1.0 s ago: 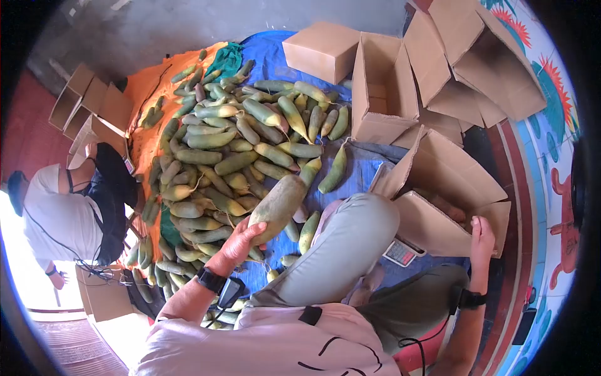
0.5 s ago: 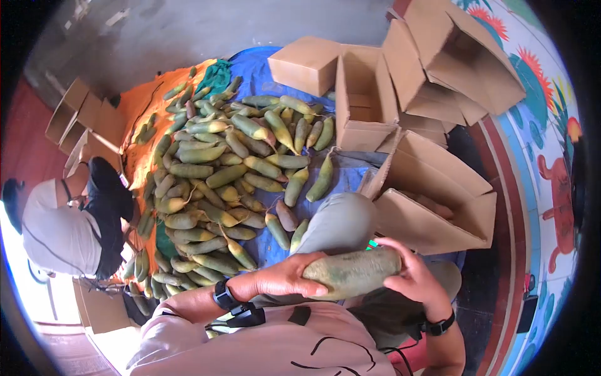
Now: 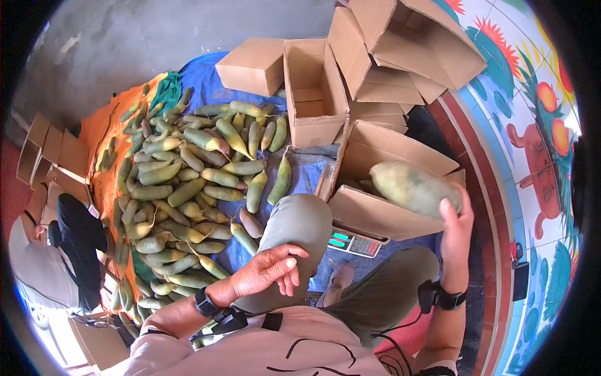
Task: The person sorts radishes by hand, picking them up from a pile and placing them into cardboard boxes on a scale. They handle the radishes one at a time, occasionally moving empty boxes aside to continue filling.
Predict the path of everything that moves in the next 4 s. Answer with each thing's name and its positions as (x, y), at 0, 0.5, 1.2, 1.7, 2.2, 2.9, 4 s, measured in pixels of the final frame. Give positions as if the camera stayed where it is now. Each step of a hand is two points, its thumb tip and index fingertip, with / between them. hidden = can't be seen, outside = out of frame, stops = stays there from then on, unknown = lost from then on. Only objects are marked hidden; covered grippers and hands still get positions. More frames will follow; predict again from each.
green radish with yellowish end: hidden hidden (247, 299) (249, 300) (247, 300) (235, 244) hidden
left hand: (293, 260)/(306, 255) (246, 241)/(256, 242) (240, 304)/(232, 291) (247, 300)/(245, 293) (238, 297)/(239, 297) (217, 256)/(230, 271) (250, 275)/(251, 269)
right hand: (441, 204)/(446, 185) (427, 195)/(429, 193) (432, 197)/(428, 202) (432, 197)/(428, 203) (431, 197)/(427, 202) (342, 249)/(350, 212) (418, 194)/(414, 194)

